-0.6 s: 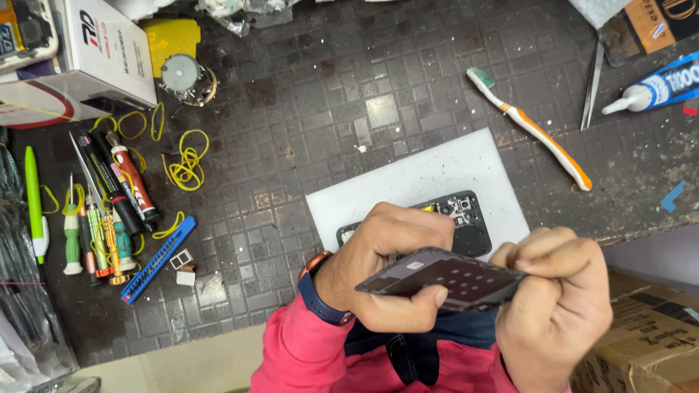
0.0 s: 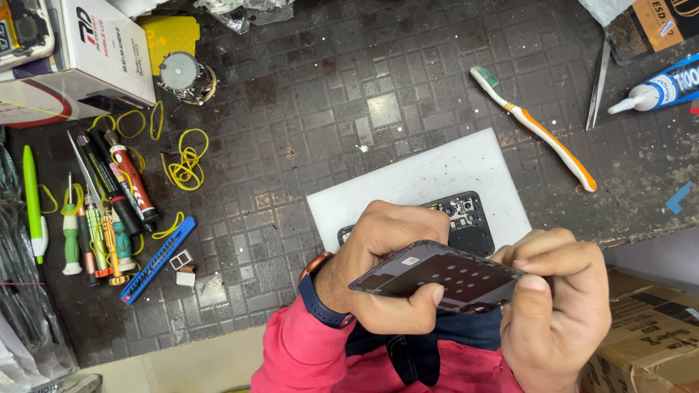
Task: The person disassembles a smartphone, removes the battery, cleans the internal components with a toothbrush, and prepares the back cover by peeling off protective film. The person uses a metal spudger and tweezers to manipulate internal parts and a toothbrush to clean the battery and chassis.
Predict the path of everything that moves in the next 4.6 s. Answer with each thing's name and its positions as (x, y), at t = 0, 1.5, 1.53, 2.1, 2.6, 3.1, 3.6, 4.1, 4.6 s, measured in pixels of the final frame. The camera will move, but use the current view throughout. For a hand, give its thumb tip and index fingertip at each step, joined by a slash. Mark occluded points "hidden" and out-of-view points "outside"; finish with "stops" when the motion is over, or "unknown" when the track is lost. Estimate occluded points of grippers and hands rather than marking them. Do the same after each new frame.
dark grey phone back cover: (439, 278) (441, 276) (441, 276) (439, 276) (437, 256) (425, 236) (422, 236) (425, 250) (428, 253)
left hand: (426, 292)/(419, 277) (428, 289)/(416, 277) (427, 288)/(414, 276) (431, 283)/(409, 275) (430, 267)/(427, 254) (418, 247)/(426, 228) (410, 248)/(423, 226) (415, 255)/(424, 239) (416, 265)/(423, 250)
right hand: (527, 265)/(528, 272) (542, 271)/(539, 269) (539, 270)/(541, 265) (505, 271)/(519, 254) (491, 260)/(506, 256) (498, 254)/(515, 257) (550, 269)/(529, 279) (538, 225)/(534, 225) (527, 232)/(508, 259)

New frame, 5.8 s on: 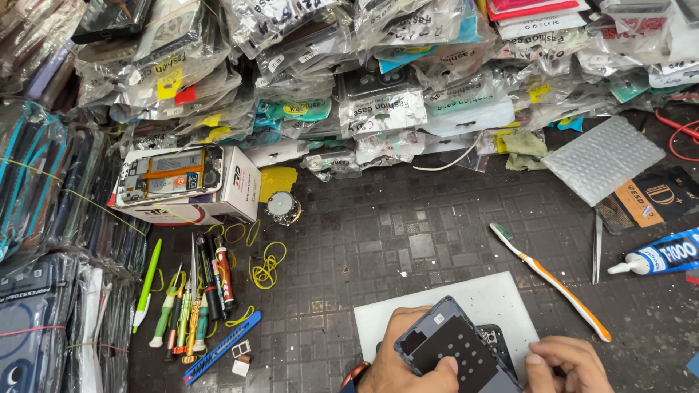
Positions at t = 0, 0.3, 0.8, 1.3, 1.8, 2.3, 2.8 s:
dark grey phone back cover: (457, 356) (452, 356) (451, 352) (454, 353) (450, 343) (457, 345) (466, 357)
left hand: (448, 366)/(446, 361) (449, 364)/(451, 348) (453, 355)/(450, 334) (453, 355)/(448, 328) (449, 352)/(439, 319) (449, 349)/(470, 337) (467, 353)/(475, 333)
right hand: (533, 351)/(539, 345) (566, 360)/(551, 368) (569, 368)/(553, 383) (564, 365)/(560, 392) (555, 357)/(541, 374) (550, 363)/(550, 359) (522, 386)/(525, 375)

